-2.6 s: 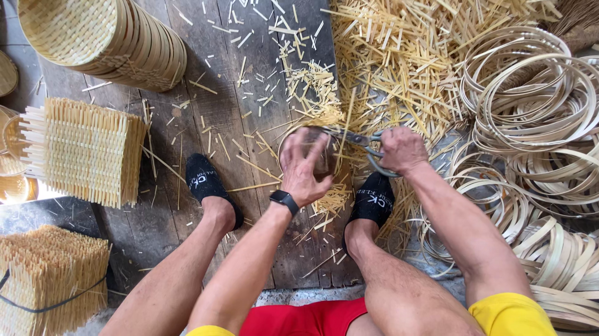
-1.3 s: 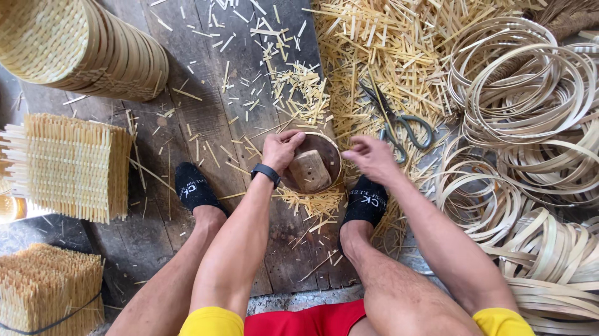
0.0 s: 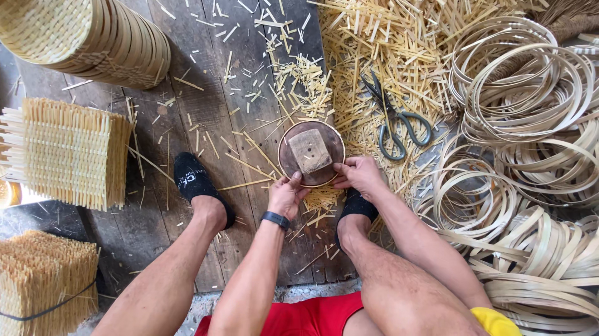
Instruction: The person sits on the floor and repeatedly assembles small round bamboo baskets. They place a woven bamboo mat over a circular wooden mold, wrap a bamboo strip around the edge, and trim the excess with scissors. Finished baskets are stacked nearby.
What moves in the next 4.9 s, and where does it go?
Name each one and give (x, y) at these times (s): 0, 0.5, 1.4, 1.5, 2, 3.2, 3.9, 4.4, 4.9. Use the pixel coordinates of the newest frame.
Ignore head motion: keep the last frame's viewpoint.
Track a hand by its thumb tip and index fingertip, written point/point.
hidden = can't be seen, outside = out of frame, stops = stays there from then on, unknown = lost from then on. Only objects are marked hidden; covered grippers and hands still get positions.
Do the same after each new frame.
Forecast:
round wooden mold with block handle: (311, 153) (316, 155) (336, 175) (335, 175) (336, 168) (311, 142) (317, 132) (315, 132) (313, 137)
small round bamboo basket: (311, 154) (310, 146) (278, 140) (277, 139) outside outside stops
woven bamboo mat: (58, 154) (58, 154) (58, 154) (58, 154) (58, 154) (58, 154) (44, 131) (26, 129) (27, 138)
left hand: (296, 172)/(298, 171) (297, 156)/(294, 143) (310, 156)/(294, 136) (309, 158)/(303, 140) (110, 40)/(117, 23) (293, 128)/(293, 126) (90, 144)/(74, 141) (142, 157)/(129, 144) (178, 170)/(181, 150)
right hand: (336, 164)/(334, 168) (325, 162)/(338, 143) (345, 178)/(343, 163) (342, 180)/(341, 164) (347, 171)/(342, 156) (334, 125)/(319, 118) (345, 144)/(341, 147) (343, 144)/(338, 143) (348, 143)/(344, 144)

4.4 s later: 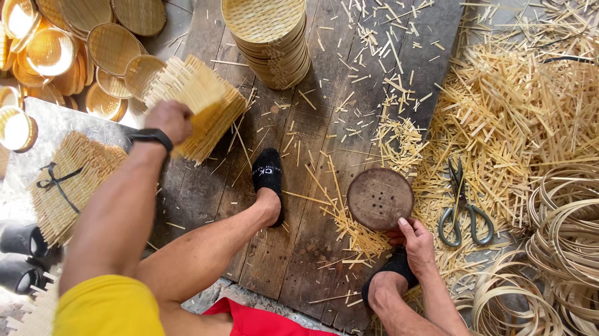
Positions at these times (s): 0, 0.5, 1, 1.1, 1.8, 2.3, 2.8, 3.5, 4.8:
woven bamboo mat: (187, 95) (199, 106) (376, 204) (375, 205) (354, 209) stops
bamboo strip ring: hidden hidden hidden hidden hidden hidden (505, 305) (377, 275) (362, 221)
left hand: (235, 149)/(232, 135) (265, 176)/(277, 162) (362, 247)/(371, 228) (353, 218)/(342, 193) (332, 205)/(316, 184) (319, 189)/(303, 165) (413, 276)/(425, 250) (369, 196)/(376, 214) (338, 156)/(349, 167)
right hand: (402, 221)/(396, 218) (408, 223)/(401, 221) (402, 221)/(406, 213) (401, 221)/(405, 214) (456, 237)/(473, 238) (545, 294)/(555, 298) (528, 321)/(519, 312) (385, 257)/(401, 249) (407, 226)/(391, 228)

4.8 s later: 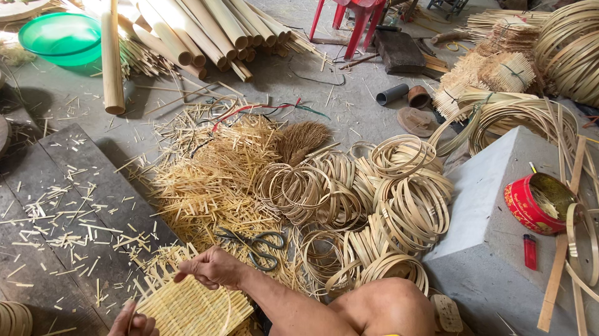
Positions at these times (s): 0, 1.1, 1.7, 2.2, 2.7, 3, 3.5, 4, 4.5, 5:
woven bamboo mat: (190, 304) (190, 304) (190, 304) (190, 304) (190, 304) (193, 298) (198, 290) (197, 290) (199, 307) (182, 291)
bamboo strip ring: (183, 303) (187, 303) (188, 305) (188, 304) (188, 305) (183, 303) (187, 295) (184, 297) (188, 301) (174, 291)
left hand: (123, 298)/(141, 293) (152, 324)/(146, 324) (156, 325)/(149, 328) (154, 323)/(149, 324) (155, 322)/(150, 323) (158, 295)/(155, 288) (163, 284)/(162, 279) (163, 284)/(163, 278) (164, 276)/(166, 283) (169, 291)/(155, 289)
right hand: (184, 267)/(184, 280) (212, 278)/(212, 274) (207, 276)/(210, 274) (205, 277)/(209, 274) (206, 276)/(210, 271) (197, 330)/(175, 288) outside/(165, 302) (181, 334)/(160, 306) (172, 270)/(187, 279) (242, 221)/(256, 220)

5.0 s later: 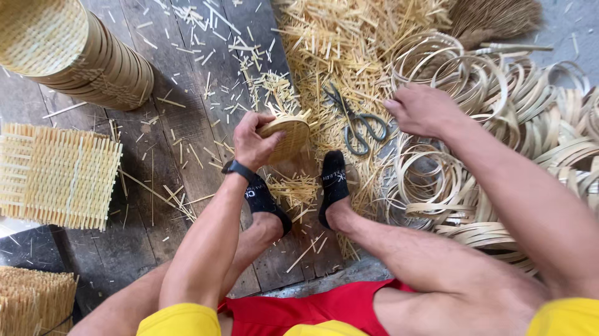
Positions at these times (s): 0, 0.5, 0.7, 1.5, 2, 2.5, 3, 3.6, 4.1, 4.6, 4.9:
large metal scissors: (353, 119) (355, 114) (354, 122) (328, 143) (323, 131) (329, 134) (336, 132) (331, 133) (326, 132) (330, 132) (324, 134)
round wooden mold with block handle: (288, 151) (294, 147) (298, 145) (284, 134) (288, 138) (286, 141) stops
woven bamboo mat: (286, 136) (297, 132) (295, 128) (282, 122) (284, 126) (283, 129) (286, 133) stops
bamboo strip ring: (285, 135) (295, 147) (297, 145) (283, 135) (287, 139) stops
left hand: (282, 133)/(271, 123) (286, 172)/(285, 146) (308, 168)/(289, 123) (303, 149)/(273, 117) (304, 155)/(288, 120) (298, 159)/(289, 122) (288, 163)/(295, 128) (303, 160)/(272, 125) (291, 166)/(290, 126) (295, 160)/(267, 130) (293, 162)/(274, 128)
right hand: (384, 105)/(397, 111) (365, 143)/(375, 123) (366, 149)/(371, 136) (332, 155)/(347, 143) (342, 135)/(349, 128) (348, 128)/(352, 127) (354, 131)/(359, 130) (339, 135)/(351, 129) (338, 136)/(348, 128) (346, 143)/(351, 126) (341, 142)/(346, 134)

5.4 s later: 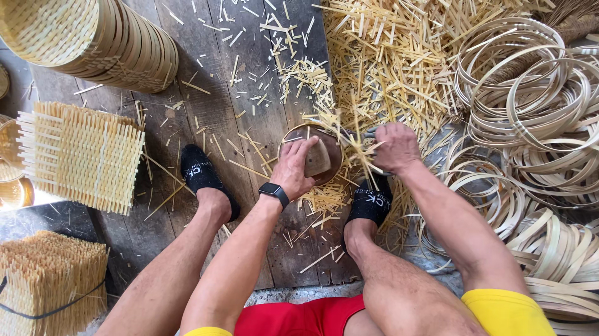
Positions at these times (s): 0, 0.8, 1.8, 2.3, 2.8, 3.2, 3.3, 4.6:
large metal scissors: (363, 143) (402, 119) stops
round wooden mold with block handle: (312, 155) (310, 155) (318, 173) (318, 170) (317, 164) (316, 161) (316, 158) (352, 172)
woven bamboo mat: (311, 151) hidden hidden hidden hidden hidden hidden (287, 147)
bamboo strip ring: (312, 155) (310, 155) (317, 171) (317, 170) (317, 164) (316, 162) (316, 159) (287, 147)
left hand: (309, 181)/(315, 139) (326, 175)/(312, 142) (315, 137)/(309, 132) (291, 166)/(288, 163) (297, 176)/(300, 175) (297, 175)/(299, 173) (298, 176)/(300, 172) (253, 145)/(261, 144)
right hand: (380, 145)/(387, 138) (405, 135)/(422, 129) (344, 160)/(345, 161) (345, 168)/(353, 162) (342, 171)/(341, 170) (339, 173)/(337, 170) (337, 177)/(336, 166) (368, 181)/(357, 156)

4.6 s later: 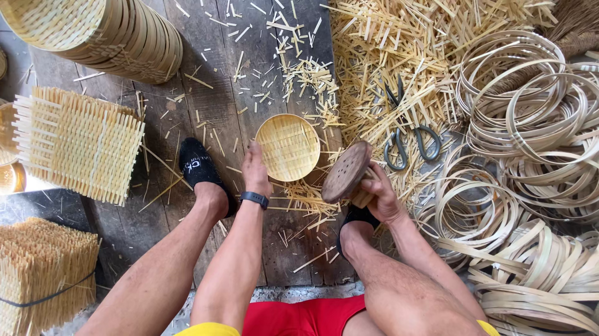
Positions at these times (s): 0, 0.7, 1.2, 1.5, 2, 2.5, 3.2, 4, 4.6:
round wooden mold with block handle: (350, 175) (353, 167) (357, 163) (354, 165) (330, 151) (349, 153) stops
woven bamboo mat: (286, 147) (258, 76) outside outside outside outside outside outside outside
bamboo strip ring: (286, 147) (258, 76) outside outside outside outside outside outside outside
stack of round bamboo baskets: (97, 38) (97, 38) (97, 38) (97, 38) (97, 38) (97, 38) outside outside outside
left hand: (252, 144)/(261, 143) (228, 119)/(243, 110) (85, 19)/(93, 7) (94, 22)/outside outside (47, 18)/(83, 11) (91, 23)/(116, 19) (50, 28)/(46, 17) (204, 29)/(178, 26)
right hand: (365, 185)/(356, 160) (363, 174)/(352, 154) (365, 168)/(355, 149) (353, 168)/(355, 145) (298, 165)/(304, 117) outside outside outside outside

